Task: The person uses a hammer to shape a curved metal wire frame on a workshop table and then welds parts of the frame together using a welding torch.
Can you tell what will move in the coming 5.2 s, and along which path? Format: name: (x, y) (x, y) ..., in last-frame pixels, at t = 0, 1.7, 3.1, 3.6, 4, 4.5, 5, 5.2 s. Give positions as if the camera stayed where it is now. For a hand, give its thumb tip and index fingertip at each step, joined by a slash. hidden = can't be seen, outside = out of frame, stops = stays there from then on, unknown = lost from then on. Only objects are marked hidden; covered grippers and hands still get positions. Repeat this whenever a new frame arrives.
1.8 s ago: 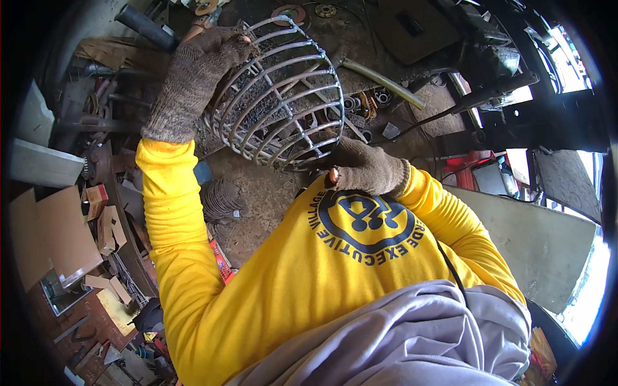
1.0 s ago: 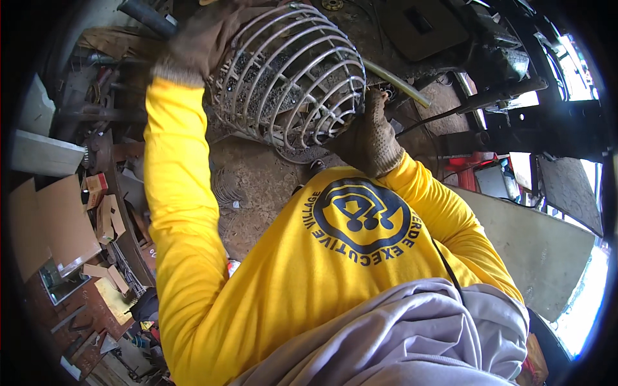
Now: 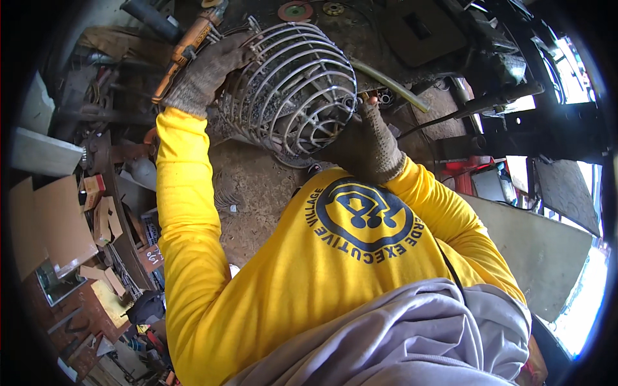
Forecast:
curved metal wire frame: (293, 90) (280, 89) (277, 91) (281, 96) (281, 100) (284, 106) (286, 103) (287, 102)
left hand: (244, 51)/(254, 37) (200, 91)/(201, 74) (193, 102)/(196, 86) (209, 92)/(204, 77) (211, 94)/(207, 81) (216, 95)/(210, 86) (217, 101)/(208, 92) (218, 102)/(209, 93)
right hand: (358, 110)/(314, 94) (354, 178)/(317, 146) (354, 172)/(318, 139) (359, 164)/(319, 145) (358, 166)/(320, 146) (356, 160)/(320, 145) (364, 156)/(322, 141) (363, 151)/(322, 135)

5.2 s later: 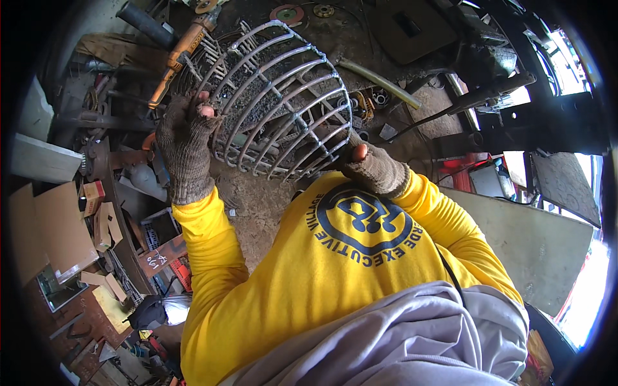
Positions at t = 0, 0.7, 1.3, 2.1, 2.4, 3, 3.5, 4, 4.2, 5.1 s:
curved metal wire frame: (279, 102) (266, 117) (267, 117) (272, 117) (277, 120) (284, 104) (270, 101) (268, 104) (267, 105) (271, 114)
left hand: (211, 104)/(203, 95) (192, 73)/(209, 57) (195, 52)/(219, 40) (219, 57)/(234, 53) (225, 60)/(237, 58) (230, 75)/(237, 71) (202, 95)/(204, 91) (200, 102)/(201, 98) (200, 103)/(200, 101) (212, 99)/(213, 94)
right hand: (355, 148)/(315, 134) (360, 101)/(309, 107) (364, 96)/(315, 105) (361, 99)/(317, 103) (373, 99)/(325, 105) (351, 133)/(315, 130) (333, 157)/(309, 140) (332, 158)/(304, 138) (331, 156)/(306, 138) (346, 126)/(305, 128)

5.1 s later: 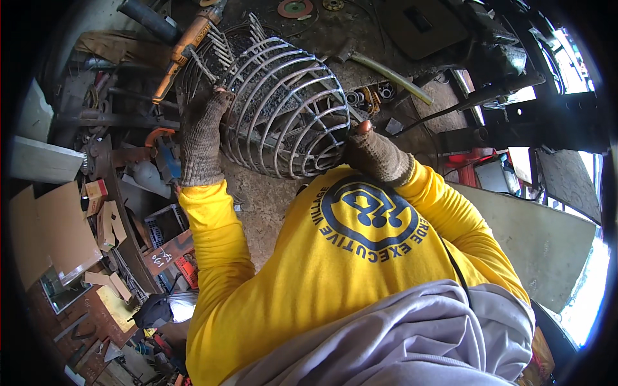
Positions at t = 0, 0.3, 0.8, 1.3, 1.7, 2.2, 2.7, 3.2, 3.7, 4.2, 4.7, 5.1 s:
curved metal wire frame: (285, 109) (289, 112) (282, 99) (277, 101) (256, 110) (239, 92) (235, 81) stops
left hand: (222, 93)/(222, 88) (231, 102)/(232, 93) (249, 107)/(239, 98) (234, 108)/(226, 99) (217, 83)/(221, 81) (221, 42)/(230, 33) (223, 44)/(220, 37) (198, 51)/(191, 42) (185, 68)/(183, 60) (191, 116)/(190, 112) (193, 115)/(185, 112) (196, 116)/(187, 113)
right hand: (363, 122)/(318, 123) (375, 105)/(319, 110) (378, 96)/(328, 102) (381, 98)/(341, 106) (379, 104)/(349, 109) (368, 111)/(345, 118) (376, 125)/(358, 128) (341, 128)/(332, 128) (354, 158)/(351, 160) (355, 152)/(352, 154) (351, 144)/(350, 150) (349, 151)/(351, 154)

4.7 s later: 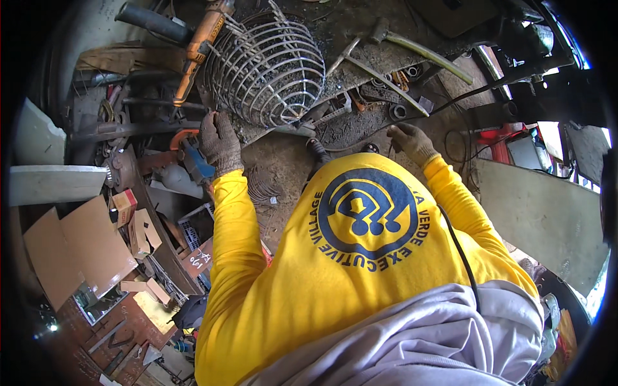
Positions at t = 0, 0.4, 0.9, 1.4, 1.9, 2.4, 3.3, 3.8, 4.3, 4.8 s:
curved metal wire frame: (267, 70) (267, 70) (267, 70) (274, 71) (281, 68) (291, 72) (279, 66) (253, 62) (261, 63) (234, 66)
left hand: (222, 114)/(213, 112) (226, 114)/(216, 112) (222, 103)/(210, 99) (244, 53)/(224, 44) (255, 42)/(231, 45) (230, 97)/(195, 89) (241, 93)/(234, 61) (224, 105)/(195, 72) (228, 106)/(194, 73) (203, 120)/(170, 90)
right hand: (392, 130)/(391, 136) (389, 137)/(391, 139) (388, 137)/(389, 139) (390, 139)/(392, 140) (390, 136)/(391, 137) (392, 98)/(371, 110) (381, 43)/(368, 22) (374, 159)/(377, 100) (350, 157)/(346, 105) (394, 137)/(401, 89)

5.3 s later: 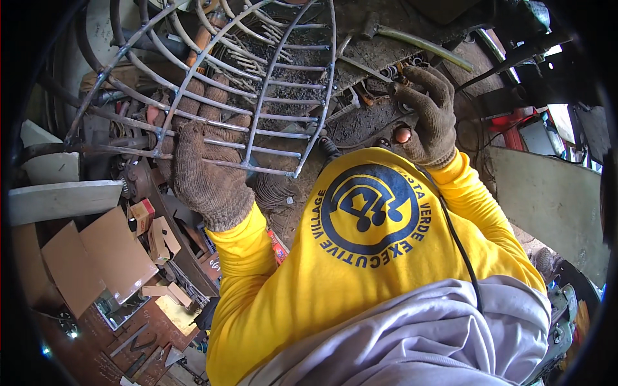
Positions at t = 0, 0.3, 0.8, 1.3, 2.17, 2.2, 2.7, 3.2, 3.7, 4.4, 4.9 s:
curved metal wire frame: (210, 72) (211, 74) (229, 75) (232, 80) (284, 77) (283, 76) (295, 94) (294, 101) (301, 81) (250, 78) (242, 91)
left hand: (189, 131)/(159, 104) (192, 132)/(156, 108) (205, 124)/(177, 98) (212, 118)/(188, 95) (224, 104)/(225, 83) (227, 106)/(228, 84) (237, 111)/(228, 116) (231, 113)/(226, 122) (226, 124)/(235, 107) (234, 122)/(218, 94) (231, 126)/(199, 110)
right hand: (391, 132)/(399, 87) (389, 136)/(394, 89) (347, 142)/(345, 101) (337, 139)/(320, 106) (343, 137)/(341, 113) (345, 133)/(343, 110) (376, 43)/(328, 69) (397, 34)/(316, 80) (430, 153)/(351, 125) (391, 77)/(396, 53) (370, 81)/(373, 66)

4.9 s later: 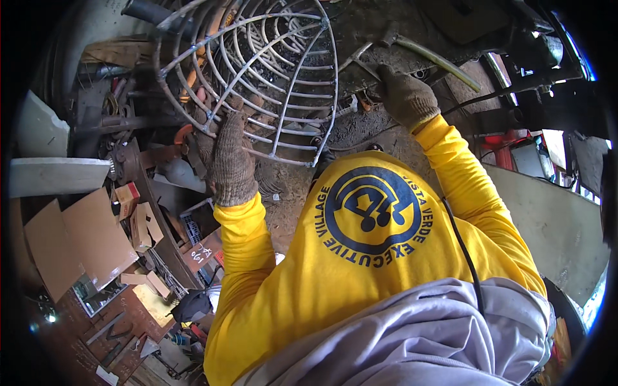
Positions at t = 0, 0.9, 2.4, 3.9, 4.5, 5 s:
curved metal wire frame: (253, 77) (207, 135) (211, 136) (216, 131) stops
hammer with yellow-green handle: (433, 57) (404, 41) (314, 160) (259, 144) (254, 135) (253, 135)
left hand: (237, 111)/(205, 91) (204, 169)/(178, 161) (197, 150)/(185, 133) (206, 149)/(189, 132) (202, 146)/(180, 130) (198, 142)/(187, 129)
right hand: (378, 85)/(383, 72) (411, 50)/(416, 38) (315, 178)/(321, 166) (266, 161)/(278, 151) (264, 154)/(271, 141) (258, 156)/(272, 144)

